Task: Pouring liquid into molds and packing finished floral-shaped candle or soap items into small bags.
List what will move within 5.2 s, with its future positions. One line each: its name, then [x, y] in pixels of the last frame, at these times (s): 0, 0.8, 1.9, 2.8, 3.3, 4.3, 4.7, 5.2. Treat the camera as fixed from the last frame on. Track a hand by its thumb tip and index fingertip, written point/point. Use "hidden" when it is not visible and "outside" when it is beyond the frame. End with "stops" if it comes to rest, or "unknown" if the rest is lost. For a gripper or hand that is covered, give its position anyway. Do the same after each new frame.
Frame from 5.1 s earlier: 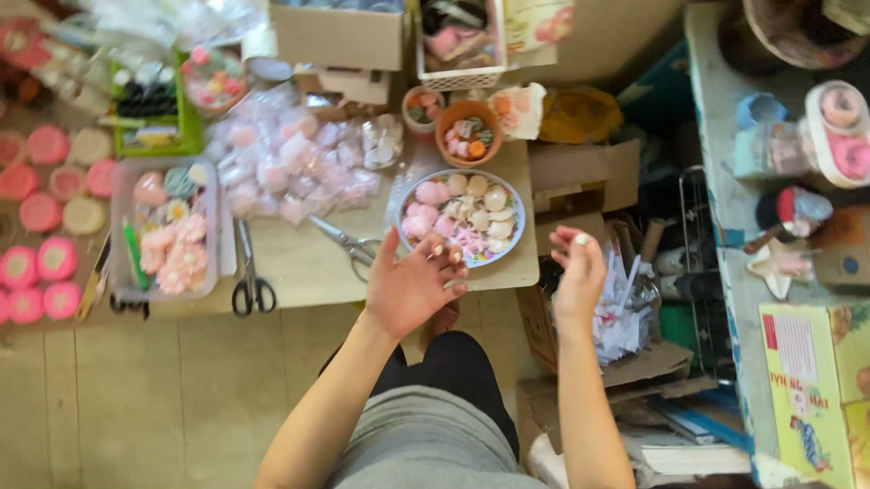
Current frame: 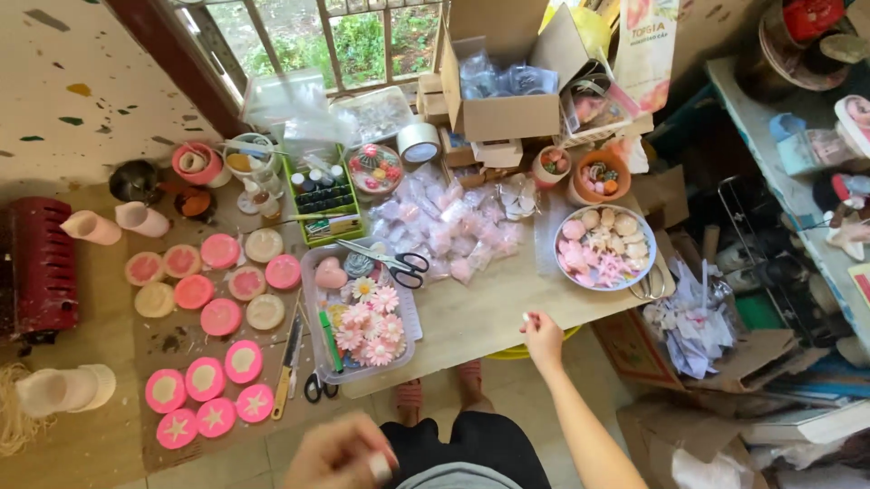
roll of clear tape: [419, 141] [419, 141] [466, 305] [446, 369] [458, 385] [467, 383] [473, 390] [481, 424]
right hand: [528, 316]/[528, 317] [457, 200]/[454, 195] [541, 316]/[533, 323] [482, 418]/[486, 405] [494, 410]/[501, 401] [512, 425]/[513, 409] [517, 414]/[521, 411] [518, 431]/[512, 420]

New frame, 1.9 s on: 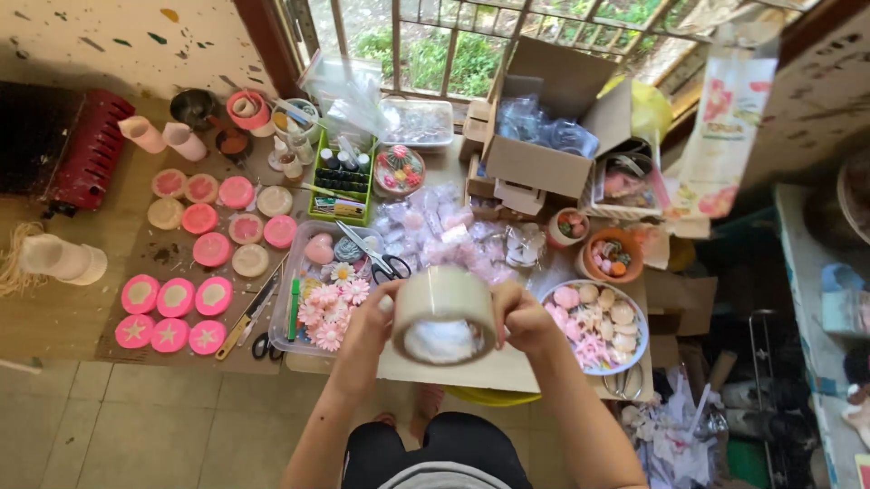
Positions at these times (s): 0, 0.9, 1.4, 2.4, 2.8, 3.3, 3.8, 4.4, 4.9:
roll of clear tape: [443, 316] [406, 368] [414, 390] [424, 390] [428, 400] [428, 440] [408, 460] [388, 416] [380, 429]
left hand: [387, 307]/[413, 292] [408, 458]/[382, 422] [422, 468]/[399, 432] [442, 472]/[415, 444] [444, 483]/[420, 454] outside/[427, 479] outside [412, 479]/[387, 457] outside/[386, 482]
right hand: [510, 335]/[501, 341] [422, 404]/[429, 391] [439, 407]/[447, 401] [453, 428]/[457, 411] [461, 423]/[466, 420] [460, 448]/[457, 435] [444, 462]/[446, 460] [424, 439]/[421, 419] [420, 443]/[424, 440]

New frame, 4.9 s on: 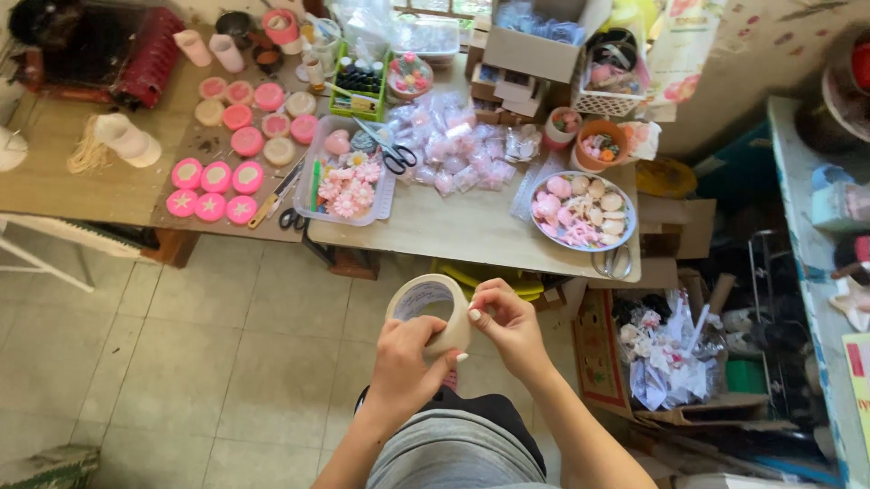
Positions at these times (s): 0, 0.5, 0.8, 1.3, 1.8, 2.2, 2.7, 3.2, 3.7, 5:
roll of clear tape: [428, 314] [430, 322] [423, 322] [407, 311] [434, 314] [398, 278] [392, 277] [393, 288] [388, 285] [404, 301]
large black-handled scissors: [386, 149] [386, 149] [386, 149] [386, 149] [386, 149] [386, 149] [386, 149] [358, 124] [424, 210] [417, 225]
left hand: [461, 353]/[446, 334] [461, 342]/[440, 326] [456, 345]/[437, 329] [447, 326]/[425, 314] [437, 312]/[426, 314] [400, 274]/[394, 285] [394, 268]/[386, 281] [394, 276]/[388, 286] [391, 268]/[392, 265] [406, 287]/[405, 286]
right hand: [471, 313]/[474, 311] [468, 309]/[470, 306] [461, 317]/[462, 310] [467, 318]/[468, 315] [454, 288]/[445, 279] [413, 226]/[412, 222] [404, 224]/[406, 222] [429, 145]/[433, 134] [475, 250]/[475, 245] [430, 288]/[443, 276]

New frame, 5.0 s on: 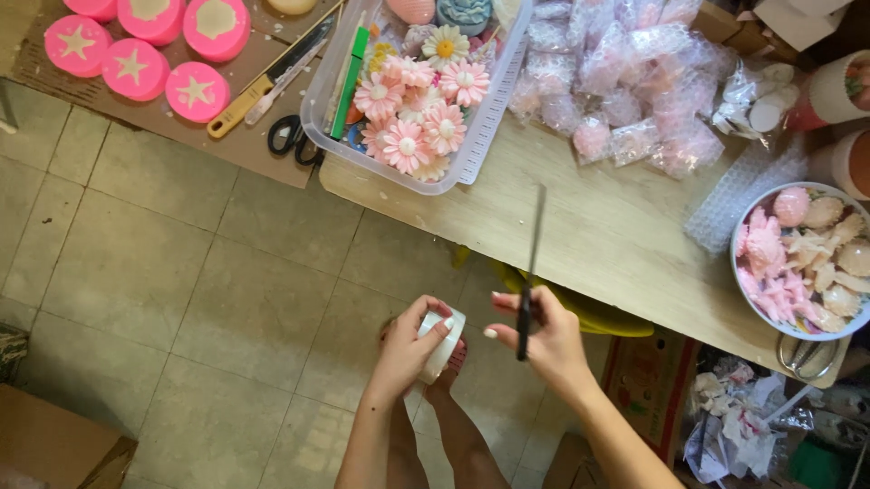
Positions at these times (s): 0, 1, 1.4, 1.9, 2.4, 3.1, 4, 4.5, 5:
roll of clear tape: [440, 342] [455, 329] [456, 328] [449, 326] [447, 327] [475, 347] [488, 330] [481, 322] [475, 321]
large black-handled scissors: [527, 288] [504, 247] [492, 227] [555, 303] [545, 321] [583, 305] [566, 258] [527, 235] [598, 320]
left hand: [448, 321]/[446, 315] [464, 317]/[436, 288] [465, 313]/[444, 289] [461, 309]/[454, 288] [458, 309]/[458, 299] [480, 351]/[482, 327] [496, 336]/[471, 301] [491, 315]/[469, 283] [484, 307]/[480, 292]
right hand: [489, 336]/[511, 316] [496, 266]/[524, 260] [496, 250]/[520, 240] [554, 335]/[571, 312] [551, 354]/[566, 341] [526, 366]/[547, 346] [522, 290]/[545, 283] [520, 261]/[534, 249] [599, 355]/[610, 328]

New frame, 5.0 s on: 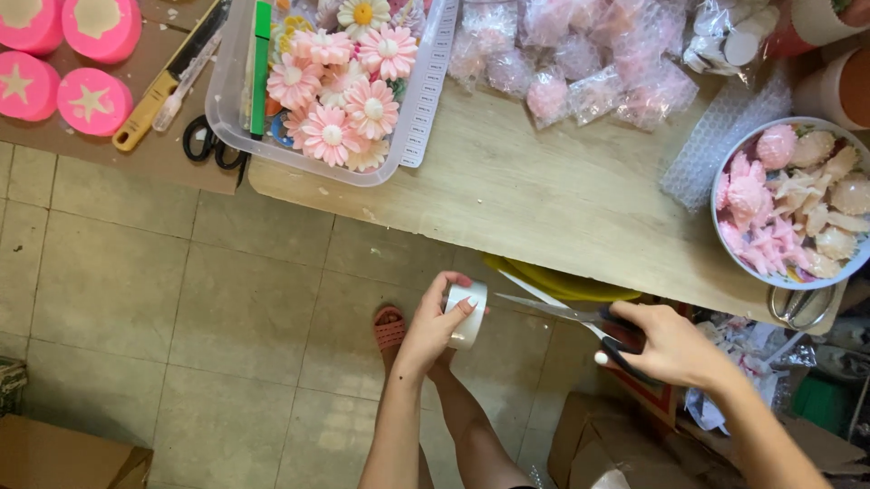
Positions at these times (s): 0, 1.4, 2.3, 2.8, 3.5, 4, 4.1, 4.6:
roll of clear tape: [465, 314] [486, 352] [496, 328] [493, 326] [490, 326] [489, 354] [505, 352] [535, 340]
large black-handled scissors: [582, 318] [575, 299] [529, 233] [572, 273] [585, 310] [607, 334] [605, 311] [592, 294]
left hand: [473, 298]/[470, 282] [493, 352]/[490, 319] [506, 318]/[484, 286] [504, 311]/[489, 283] [501, 310]/[496, 296] [499, 338]/[497, 319] [511, 345]/[508, 320] [541, 367]/[511, 287]
right hand: [598, 346]/[611, 315] [528, 350]/[549, 328] [533, 254]/[539, 248] [559, 305]/[587, 288] [596, 342]/[625, 329] [599, 376]/[618, 351] [569, 364]/[581, 331] [566, 312]/[581, 307]

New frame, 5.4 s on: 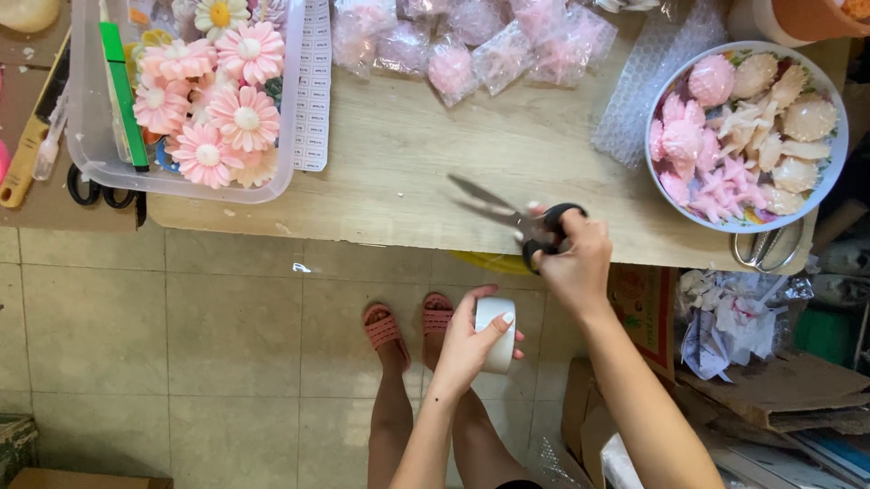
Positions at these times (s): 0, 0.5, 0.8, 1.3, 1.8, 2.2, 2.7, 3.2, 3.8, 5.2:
roll of clear tape: [493, 333] [485, 328] [489, 329] [494, 354] [532, 338] [528, 328] [525, 325] [525, 325] [518, 349] [557, 337]
large black-handled scissors: [523, 224] [602, 301] [587, 290] [610, 302] [562, 277] [579, 250] [547, 233] [625, 310] [646, 338] [588, 239]
left hand: [508, 314]/[498, 288] [489, 301]/[491, 294] [493, 303]/[495, 295] [500, 331]/[501, 322] [547, 359]/[526, 291] [538, 320]/[530, 289] [534, 307]/[529, 287] [536, 307]/[535, 291] [528, 339]/[531, 316] [570, 340]/[555, 293]
right hand: [536, 249]/[544, 228] [622, 335]/[644, 317] [605, 325]/[620, 306] [596, 348]/[623, 330] [557, 305]/[571, 300] [575, 272]/[581, 261] [568, 253]/[575, 232] [644, 347]/[660, 330] [639, 376]/[655, 358] [597, 266]/[615, 249]

